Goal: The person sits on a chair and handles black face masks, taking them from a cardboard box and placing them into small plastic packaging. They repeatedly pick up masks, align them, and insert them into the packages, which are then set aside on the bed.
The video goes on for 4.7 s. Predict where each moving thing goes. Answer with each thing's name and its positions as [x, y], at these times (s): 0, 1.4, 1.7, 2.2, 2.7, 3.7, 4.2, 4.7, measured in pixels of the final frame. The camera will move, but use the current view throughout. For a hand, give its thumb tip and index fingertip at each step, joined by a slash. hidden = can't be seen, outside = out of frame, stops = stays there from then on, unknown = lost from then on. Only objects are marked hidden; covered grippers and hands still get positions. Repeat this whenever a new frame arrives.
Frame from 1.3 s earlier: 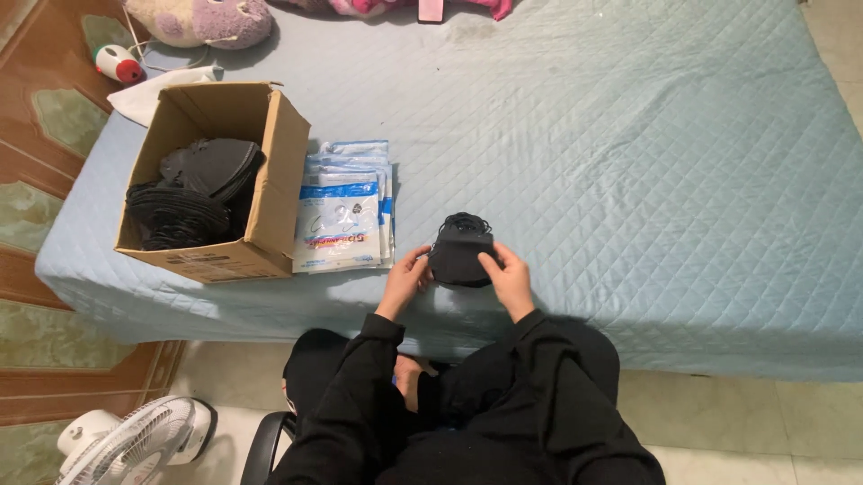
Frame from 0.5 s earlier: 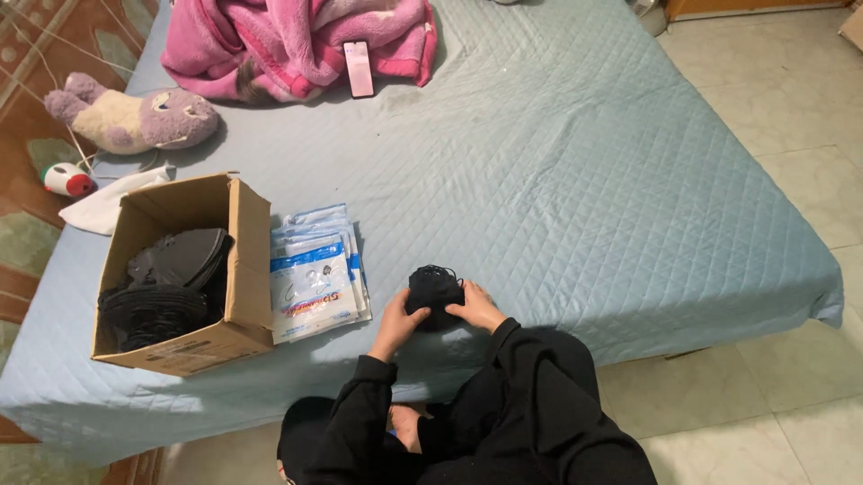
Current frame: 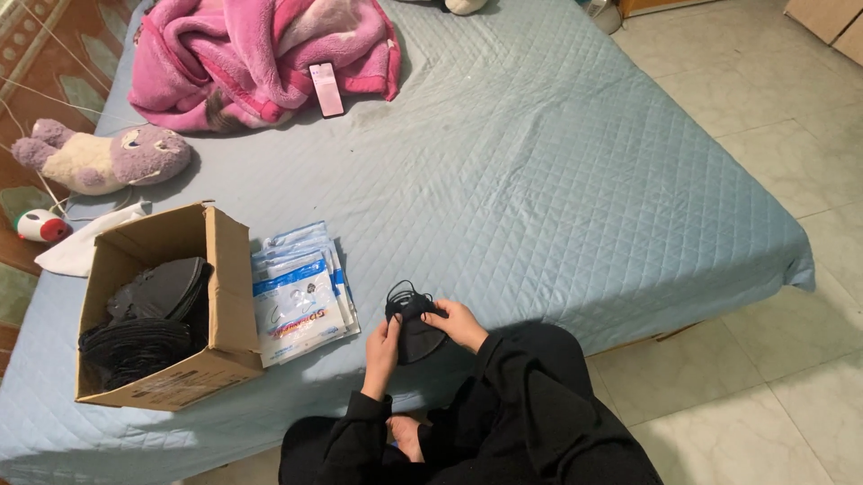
small stack of black masks: [413, 327] [373, 416] [373, 414] [373, 412] [374, 411] [382, 423] [392, 446] [393, 457]
white and blue plastic mask pouch: [298, 310] [298, 310] [295, 306] [303, 297] [312, 302] [397, 342] [410, 367] [405, 382]
left hand: [399, 319]/[402, 324] [376, 400]/[370, 388] [376, 401]/[370, 388] [376, 400]/[370, 386] [377, 401]/[370, 384] [383, 414]/[372, 393] [391, 430]/[381, 396] [378, 422]/[388, 404]
right hand: [417, 319]/[424, 314] [307, 341]/[296, 324] [311, 333]/[305, 325] [321, 343]/[303, 319] [337, 323]/[330, 321] [401, 383]/[394, 378] [400, 413]/[401, 408] [397, 432]/[390, 426]

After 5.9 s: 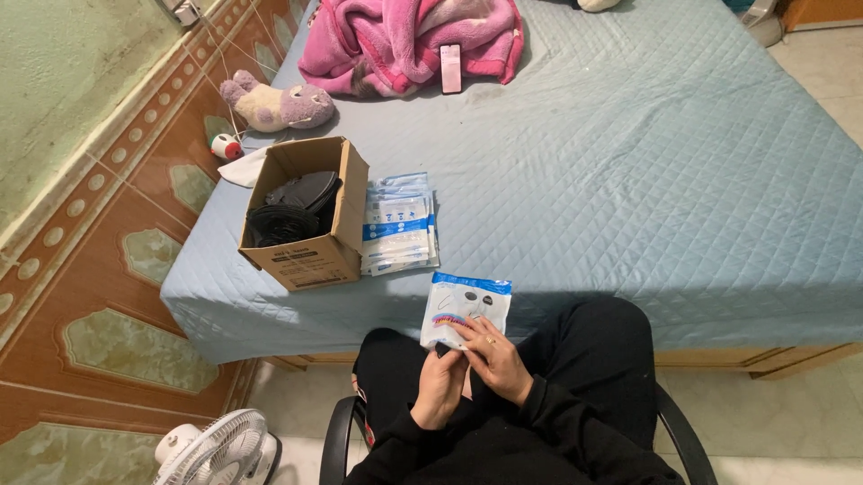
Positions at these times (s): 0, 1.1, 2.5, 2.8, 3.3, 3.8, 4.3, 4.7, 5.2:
white and blue plastic mask pouch: [467, 314] [487, 302] [488, 340] [593, 253] [708, 230] [735, 231] stops
left hand: [463, 345]/[453, 318] [441, 338]/[447, 333] [427, 315]/[435, 332] [401, 325]/[414, 336] [380, 331]/[392, 335] [390, 470]/[390, 481] [381, 433]/[390, 454] [359, 424]/[371, 428] [293, 206]/[302, 185]
right hand: [464, 353]/[460, 350] [488, 327]/[484, 313] [517, 321]/[515, 333] [617, 268]/[612, 264] [702, 245]/[717, 241] [633, 259]/[635, 249] [497, 297]/[507, 267] stops

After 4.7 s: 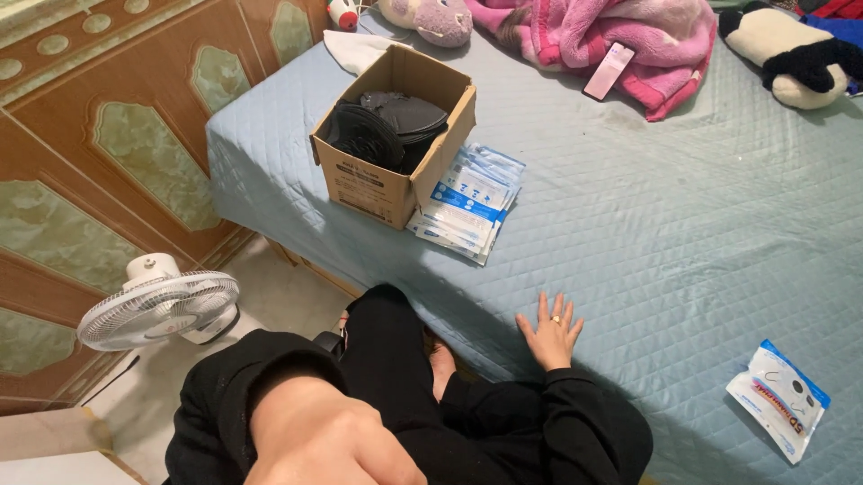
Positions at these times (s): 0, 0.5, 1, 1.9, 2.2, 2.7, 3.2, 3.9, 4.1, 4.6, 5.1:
thick stack of black masks: [365, 135] [365, 135] [367, 133] [477, 320] [477, 348] [475, 320] [526, 351] [586, 316] stops
left hand: [415, 438]/[419, 444] [395, 114]/[415, 99] [362, 125]/[370, 120] [469, 321]/[467, 306] [476, 354]/[477, 322] [457, 342]/[466, 307] [501, 367]/[532, 351] [528, 331]/[536, 296] [548, 317]/[551, 291] [552, 318]/[546, 296] [544, 304]/[549, 294]
right hand: [518, 315]/[543, 295] [516, 316]/[542, 293] [515, 315]/[541, 293] [537, 324]/[521, 292] [492, 345]/[491, 322] [519, 350]/[528, 325] [568, 330]/[505, 330] [612, 317]/[583, 305] [611, 315]/[580, 308] [597, 318]/[576, 312] [599, 314]/[578, 311]

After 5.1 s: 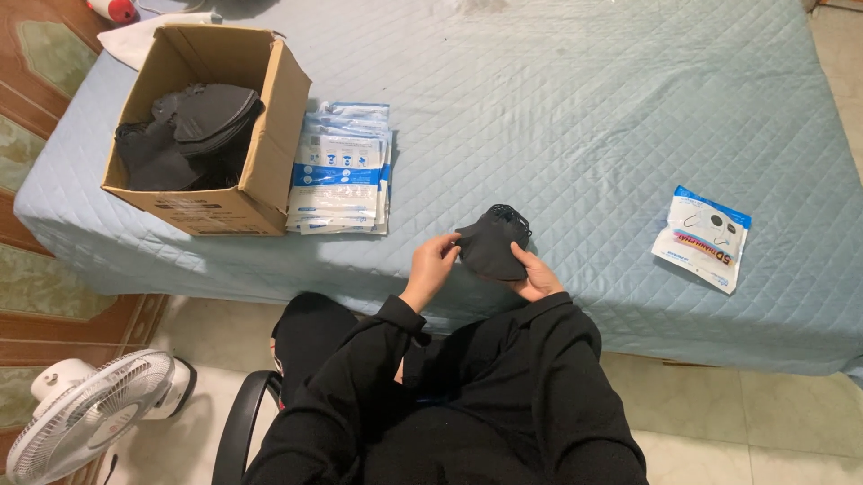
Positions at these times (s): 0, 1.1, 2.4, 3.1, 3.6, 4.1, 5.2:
thick stack of black masks: [495, 245] [519, 234] [503, 244] [505, 241] [519, 234] [522, 231] [512, 236]
single black face mask: [488, 247] [449, 230] [455, 230] [455, 230] [455, 230] hidden hidden
single black face mask: hidden hidden hidden [500, 240] [472, 202] [451, 234] [447, 236]
left hand: [458, 250]/[459, 239] [422, 238]/[424, 228] [488, 256]/[468, 236] [467, 238]/[470, 229] [440, 216]/[440, 207] [423, 236]/[423, 229] [414, 236]/[418, 227]
right hand: [510, 240]/[491, 244] [532, 236]/[522, 231] [514, 248]/[508, 238] [519, 244]/[508, 241] [522, 246]/[521, 230] [530, 242]/[532, 225] [518, 249]/[518, 234]

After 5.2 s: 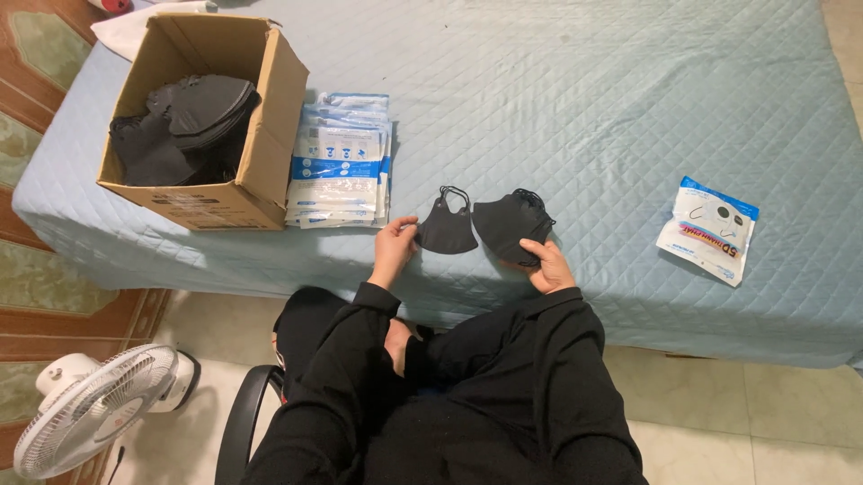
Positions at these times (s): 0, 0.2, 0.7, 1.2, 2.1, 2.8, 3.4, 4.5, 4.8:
single black face mask: hidden hidden hidden [489, 237] [444, 227] stops
left hand: [413, 228]/[417, 220] [430, 227]/[436, 218] [464, 236]/[459, 219] [457, 240]/[457, 233] [420, 236]/[419, 221] [433, 334]/[425, 335] [401, 325]/[392, 328] [342, 331]/[339, 331] [338, 354]/[334, 352]
right hand: [519, 241]/[518, 226] [515, 248]/[514, 234] [505, 248]/[504, 237] [510, 245]/[509, 234] [529, 234]/[528, 218] [529, 234]/[531, 218] [526, 233]/[527, 222] [521, 227]/[528, 215] [521, 227]/[531, 215]

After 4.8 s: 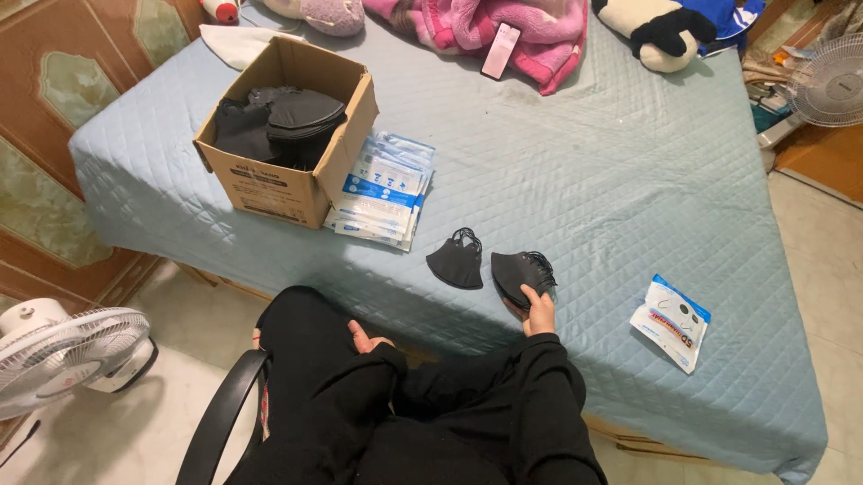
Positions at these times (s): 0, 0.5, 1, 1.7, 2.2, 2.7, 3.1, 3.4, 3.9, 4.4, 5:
thick stack of black masks: [520, 278] [520, 278] [516, 280] [513, 284] [506, 291] [521, 281] [518, 284] stops
single black face mask: hidden hidden hidden hidden [502, 288] [461, 258] [460, 265] [460, 264] stops
left hand: [339, 356]/[333, 356] [413, 352]/[403, 353] [422, 364]/[412, 363] [482, 286]/[472, 265] [473, 284]/[470, 280] [440, 258]/[439, 253] [438, 261]/[439, 252] [436, 260]/[439, 251] [435, 259]/[440, 252] [434, 258]/[439, 250] [466, 266]/[469, 256]
right hand: [523, 284]/[531, 277] [524, 287]/[529, 278] [525, 289]/[523, 281] [520, 292]/[513, 286] [516, 299]/[510, 293] [530, 290]/[523, 280] [530, 292]/[526, 278] [529, 293]/[525, 280] stops

